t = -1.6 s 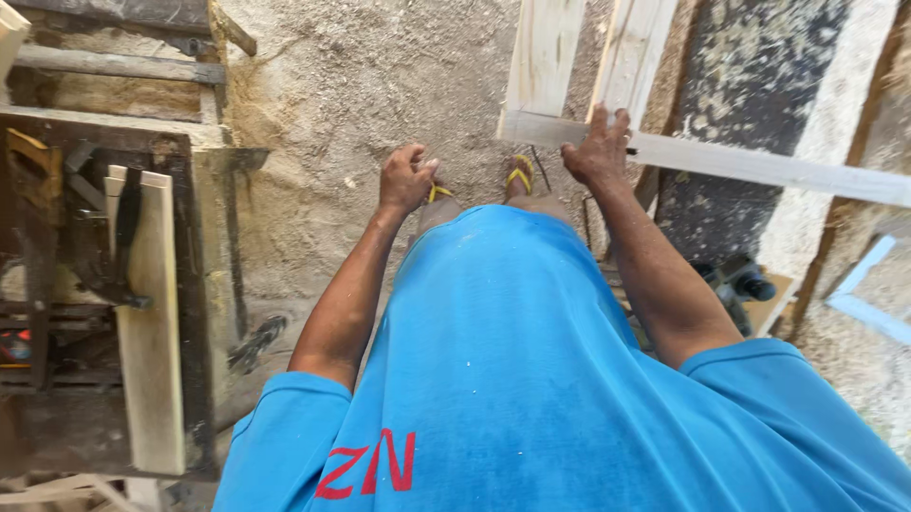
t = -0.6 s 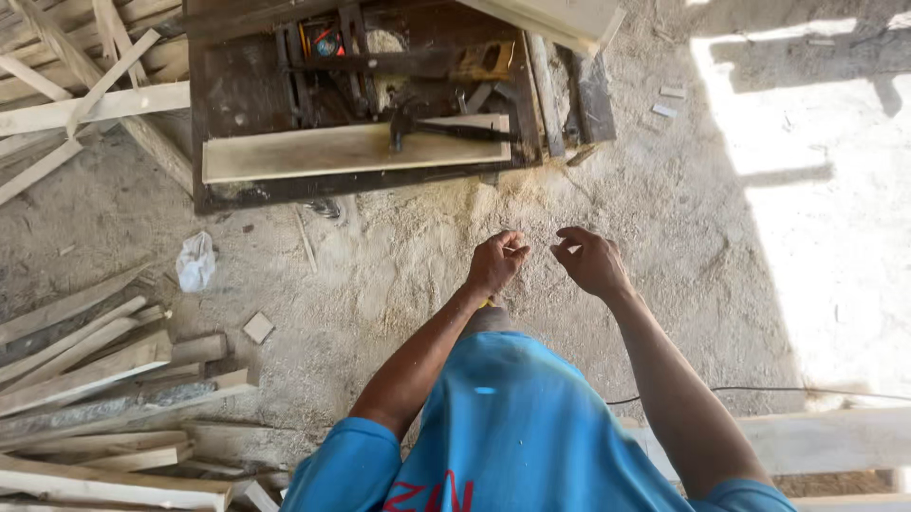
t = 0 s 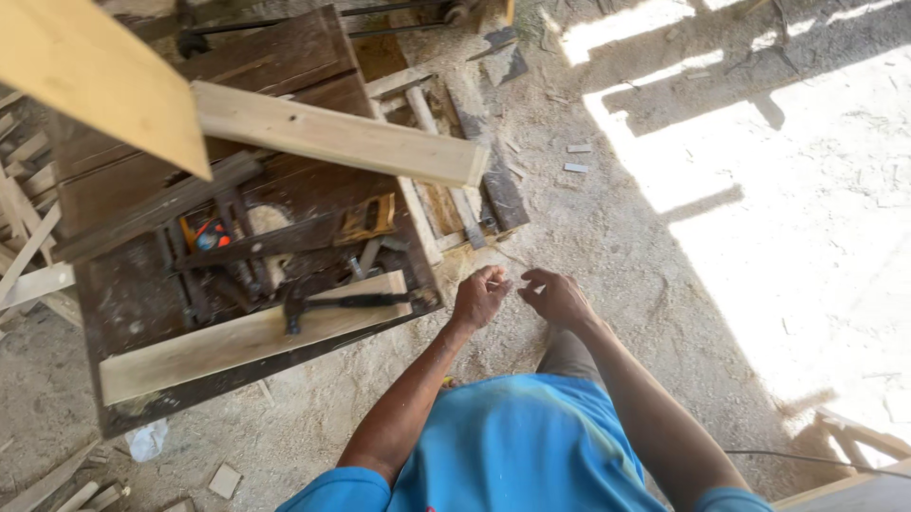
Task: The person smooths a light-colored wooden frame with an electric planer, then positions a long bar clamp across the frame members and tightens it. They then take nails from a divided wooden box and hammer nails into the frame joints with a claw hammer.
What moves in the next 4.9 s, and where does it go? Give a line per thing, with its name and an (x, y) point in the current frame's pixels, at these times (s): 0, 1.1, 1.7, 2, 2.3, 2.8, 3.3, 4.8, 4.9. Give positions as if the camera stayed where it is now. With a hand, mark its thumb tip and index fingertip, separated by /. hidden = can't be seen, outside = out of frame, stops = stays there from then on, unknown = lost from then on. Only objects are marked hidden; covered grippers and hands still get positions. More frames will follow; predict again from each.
left hand: (511, 282)/(503, 269) (668, 9)/(656, 12) outside outside outside outside outside outside outside
right hand: (522, 292)/(524, 276) (727, 20)/(728, 21) outside outside outside outside outside unknown

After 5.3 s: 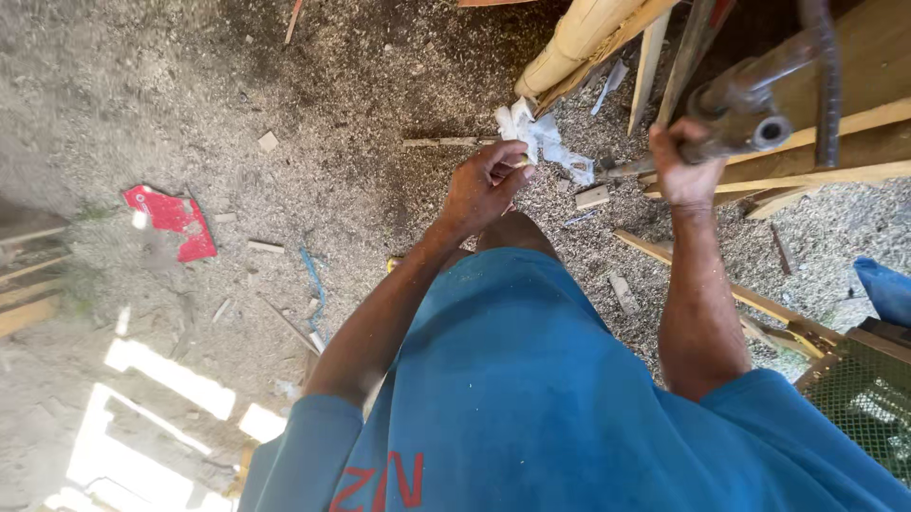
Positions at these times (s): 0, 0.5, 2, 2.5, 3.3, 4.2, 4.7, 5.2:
long metal bar clamp: (697, 142) (402, 162) outside outside outside outside outside outside
left hand: (533, 169)/(526, 146) (337, 228)/(328, 208) outside outside outside outside outside outside
right hand: (659, 129)/(663, 150) (364, 169)/(386, 179) outside outside outside outside outside outside

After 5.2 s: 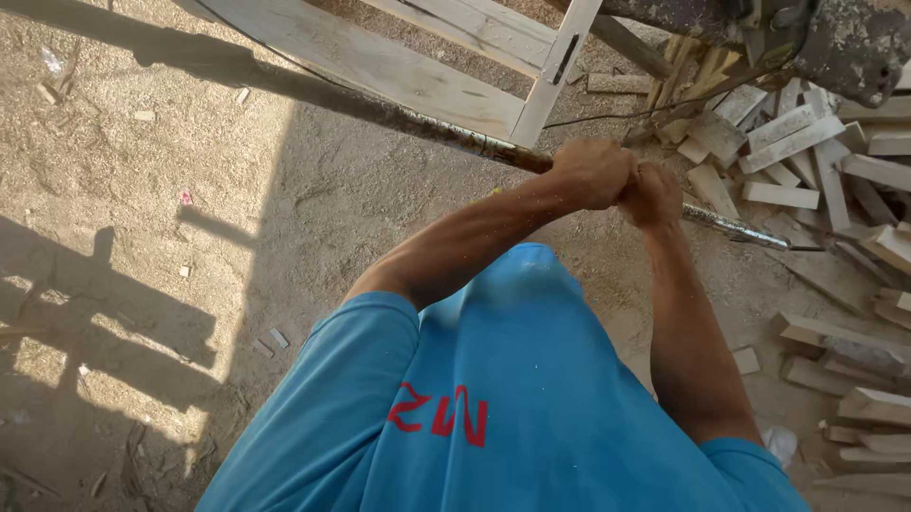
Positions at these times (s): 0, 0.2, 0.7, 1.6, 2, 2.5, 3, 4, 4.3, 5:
long metal bar clamp: (463, 138) (484, 108) (518, 3) outside outside (545, 32) (553, 18) (576, 33) (556, 33) (565, 34)
left hand: (614, 191)/(611, 185) (614, 172)/(612, 159) (593, 37)/(578, 45) outside outside (571, 22)/(543, 39) (567, 9)/(550, 26) (612, 47)/(620, 64) stops
right hand: (611, 181)/(619, 195) (626, 150)/(632, 169) (599, 48)/(602, 59) outside (478, 0)/outside (611, 14)/(603, 6) (637, 56)/(623, 59) (671, 16)/(633, 51) (636, 41)/(620, 73) (649, 49)/(632, 80)

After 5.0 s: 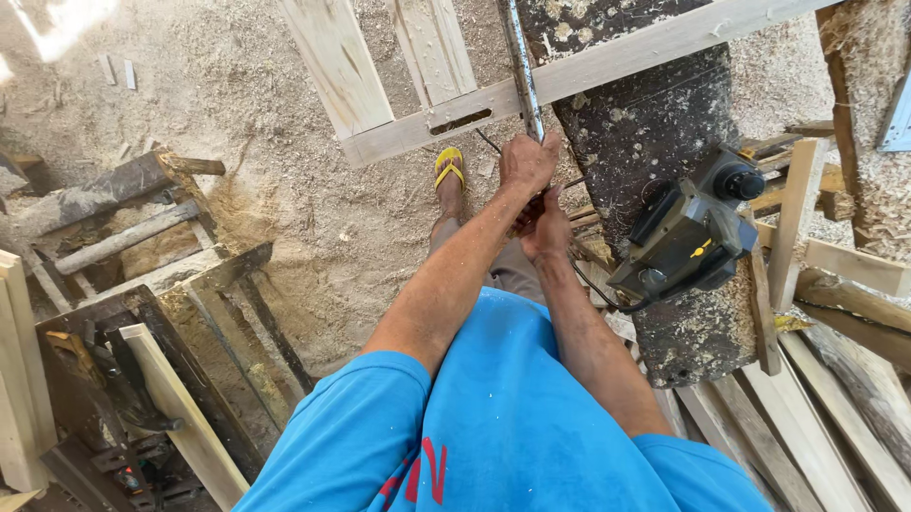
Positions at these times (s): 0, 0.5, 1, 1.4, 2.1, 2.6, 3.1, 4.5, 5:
long metal bar clamp: (524, 78) (524, 86) (523, 69) (514, 54) (492, 87) (493, 91) stops
left hand: (554, 133)/(546, 162) (557, 135)/(541, 163) (557, 128)/(533, 135) (546, 140)/(534, 153) (526, 131)/(513, 155) (529, 137)/(516, 162) (525, 144)/(514, 166) (534, 148)/(524, 167) (536, 154)/(526, 166)
right hand: (565, 173)/(525, 182) (535, 205)/(565, 163) (523, 173)/(545, 153) (517, 183)/(541, 158) (496, 190)/(504, 171) (488, 179)/(503, 163) (502, 159)/(503, 178) (513, 176)/(514, 188) (522, 168)/(557, 202)

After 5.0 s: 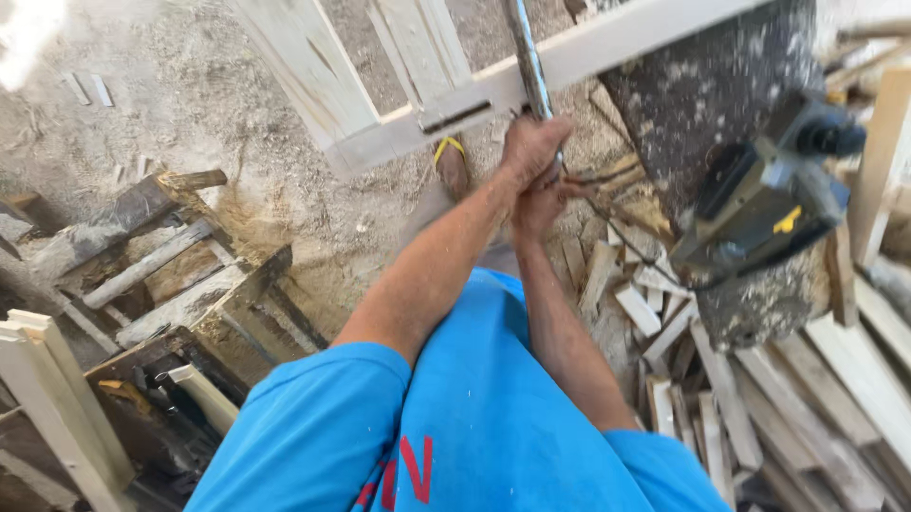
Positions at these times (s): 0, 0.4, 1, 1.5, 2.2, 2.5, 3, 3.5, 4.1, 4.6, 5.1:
long metal bar clamp: (531, 68) (531, 69) (533, 91) stops
black-handled claw hammer: (182, 412) (182, 412) hidden hidden (205, 410) (195, 413) (276, 370) (436, 278) (486, 264) (652, 212) (690, 169)
left hand: (570, 124)/(560, 138) (575, 118)/(564, 134) (527, 128)/(558, 137) (319, 292)/(348, 256) (290, 425)/(290, 409) (262, 411)/(268, 387) (360, 280)/(348, 254) (434, 227)/(475, 206) (532, 205)/(553, 179) (660, 173)/(657, 153) (615, 175)/(619, 124)
right hand: (558, 143)/(598, 173) (553, 155)/(549, 168) (518, 169)/(524, 155) (349, 304)/(349, 288) (262, 422)/(214, 413) (265, 406)/(247, 393) (282, 366)/(289, 339) (422, 252)/(423, 238) (498, 256)/(500, 226) (668, 190)/(704, 179) (718, 85)/(749, 88)

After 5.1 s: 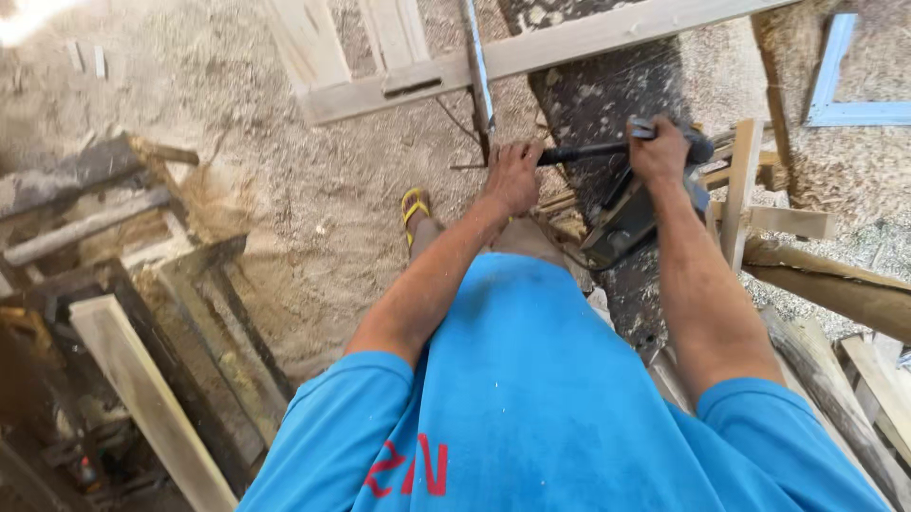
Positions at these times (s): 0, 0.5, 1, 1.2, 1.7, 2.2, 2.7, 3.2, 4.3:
black-handled claw hammer: (591, 149) (608, 138) (399, 150) (393, 165) (394, 181) (417, 178) (421, 176) (422, 177) (591, 138)
left hand: (546, 177)/(549, 133) (539, 183)/(522, 130) (447, 144)/(447, 142) (433, 147)/(444, 152) (419, 161)/(436, 166) (444, 155)/(459, 164) (439, 152)/(451, 154) (463, 165)/(461, 156) (565, 157)/(592, 119)
right hand: (620, 106)/(642, 112) (656, 83)/(691, 103) (367, 165)/(360, 135) (342, 160)/(356, 161) (337, 200)/(342, 194) (363, 193)/(368, 194) (362, 184)/(378, 185) (403, 208)/(380, 176) (627, 121)/(641, 93)

